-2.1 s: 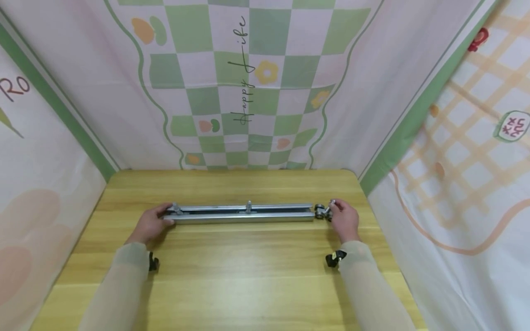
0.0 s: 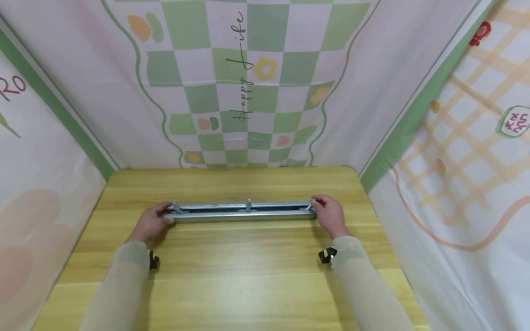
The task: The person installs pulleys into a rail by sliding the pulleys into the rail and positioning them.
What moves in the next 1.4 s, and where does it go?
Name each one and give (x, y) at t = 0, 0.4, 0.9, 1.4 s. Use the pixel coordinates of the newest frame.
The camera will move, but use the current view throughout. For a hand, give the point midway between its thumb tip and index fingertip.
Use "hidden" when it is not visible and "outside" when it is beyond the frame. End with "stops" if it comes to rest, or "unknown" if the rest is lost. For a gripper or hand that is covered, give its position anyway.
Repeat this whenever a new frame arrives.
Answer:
metal pulley with black wheels: (310, 207) (307, 206) (298, 207) (302, 207)
right hand: (324, 199) (320, 198) (311, 199) (315, 199)

